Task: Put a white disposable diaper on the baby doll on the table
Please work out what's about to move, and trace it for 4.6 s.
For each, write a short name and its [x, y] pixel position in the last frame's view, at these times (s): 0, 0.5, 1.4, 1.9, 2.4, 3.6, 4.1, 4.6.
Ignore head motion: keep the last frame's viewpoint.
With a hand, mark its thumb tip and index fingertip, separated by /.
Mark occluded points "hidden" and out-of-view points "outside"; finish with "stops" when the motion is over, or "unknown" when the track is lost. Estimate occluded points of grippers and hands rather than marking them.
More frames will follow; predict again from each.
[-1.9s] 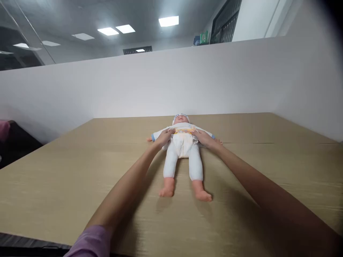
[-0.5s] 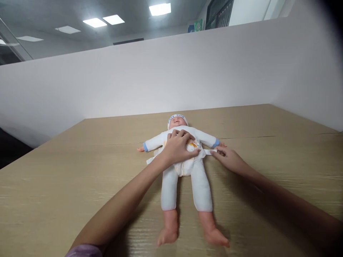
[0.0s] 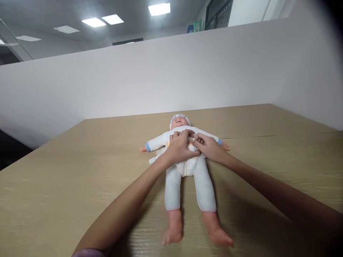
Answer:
left hand: [198, 152]/[196, 136] [180, 144]/[180, 139] [154, 149]/[150, 157] [159, 141]/[156, 149] [178, 138]/[171, 146] [184, 177]/[178, 174] [184, 173]/[177, 177] [184, 173]/[180, 175]
right hand: [191, 140]/[196, 145] [200, 159]/[193, 143] [166, 152]/[163, 140] [167, 153]/[170, 159] [172, 149]/[180, 148] [198, 174]/[197, 176] [194, 181]/[190, 172] [191, 182]/[190, 175]

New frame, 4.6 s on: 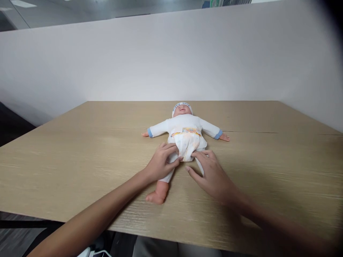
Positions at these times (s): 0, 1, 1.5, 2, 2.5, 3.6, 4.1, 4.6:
baby doll in white outfit: [186, 138] [186, 138] [186, 138] [186, 138] [186, 138] [214, 166] outside outside
white disposable diaper: [187, 144] [187, 146] [186, 147] [187, 147] [187, 147] [225, 185] hidden outside
left hand: [183, 158]/[179, 160] [185, 159]/[182, 156] [182, 152]/[180, 151] [180, 149]/[179, 151] [168, 147]/[166, 145] [170, 162]/[158, 158] outside outside
right hand: [189, 167]/[189, 160] [193, 159]/[195, 159] [194, 156]/[197, 160] [196, 155]/[197, 159] [214, 146]/[211, 143] [218, 150]/[213, 141] outside outside

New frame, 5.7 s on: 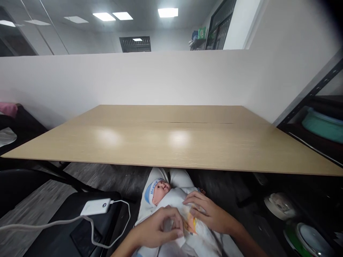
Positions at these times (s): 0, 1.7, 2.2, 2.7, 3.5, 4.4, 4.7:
baby doll in white outfit: [182, 218] [180, 221] [180, 220] [180, 221] [169, 228] [189, 179] [186, 165]
white disposable diaper: [196, 232] hidden hidden [179, 173] stops
left hand: [184, 233]/[182, 231] outside/[215, 232] outside/[214, 234] outside/[215, 233] unknown

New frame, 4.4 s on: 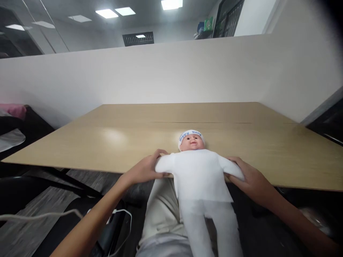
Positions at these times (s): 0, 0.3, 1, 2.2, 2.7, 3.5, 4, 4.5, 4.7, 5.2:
baby doll in white outfit: [203, 194] [196, 171] [186, 126] [185, 119] stops
white disposable diaper: [189, 186] [189, 186] [189, 186] [189, 186] [198, 211] [212, 231] [199, 200] [198, 202] [195, 193] [195, 179]
left hand: [169, 175]/[169, 156] [165, 158]/[161, 150] [167, 121]/[161, 118] [165, 120]/[164, 116] [192, 209]/[190, 211] outside/[201, 226] [195, 203]/[190, 194] [195, 207]/[187, 193] [187, 196]/[184, 189] [173, 143]/[193, 137]
right hand: [227, 171]/[225, 160] [222, 160]/[220, 153] [203, 123]/[202, 120] [203, 131]/[205, 121] [214, 204]/[213, 203] [233, 249]/[225, 213] [208, 197]/[212, 191] [187, 172]/[184, 158] stops

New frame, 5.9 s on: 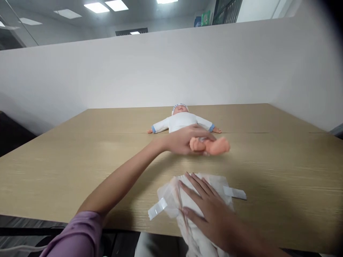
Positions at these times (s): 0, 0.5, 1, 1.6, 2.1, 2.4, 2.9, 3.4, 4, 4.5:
baby doll in white outfit: [183, 128] [188, 117] [184, 118] [181, 131] [181, 132] [182, 138] stops
white disposable diaper: [199, 213] [188, 170] [183, 155] [183, 157] [183, 157] [183, 157] [184, 152] [182, 131] [183, 143] [183, 147]
left hand: [206, 153]/[216, 147] [199, 125]/[203, 114] [196, 125]/[199, 115] [175, 159]/[182, 142] [161, 168]/[175, 156] [163, 159]/[175, 156] [173, 158]/[175, 157] [177, 118]/[177, 121] [172, 126]/[170, 129] [200, 134]/[195, 132]
right hand: [185, 211]/[179, 183] [172, 147]/[171, 139] [181, 139]/[177, 138] [203, 152]/[194, 144] [208, 160]/[198, 160] [211, 156]/[199, 157] [198, 161]/[192, 157] unknown

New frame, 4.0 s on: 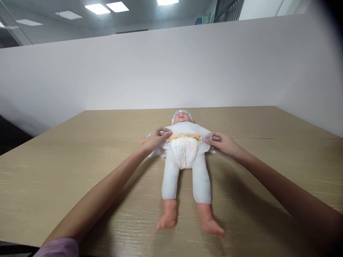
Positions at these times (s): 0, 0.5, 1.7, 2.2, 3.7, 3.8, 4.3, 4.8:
left hand: [173, 132]/[170, 134] [205, 142]/[199, 138] [171, 141]/[170, 137] [158, 151]/[152, 154] [173, 148]/[172, 150] [181, 167]/[180, 171] [186, 171]/[176, 175] [184, 170]/[180, 169]
right hand: [204, 140]/[204, 140] [210, 150]/[215, 151] [202, 154]/[195, 140] [182, 139]/[182, 139] [186, 159]/[188, 158] [191, 186]/[191, 183] [194, 177]/[195, 174] [193, 182]/[190, 171]

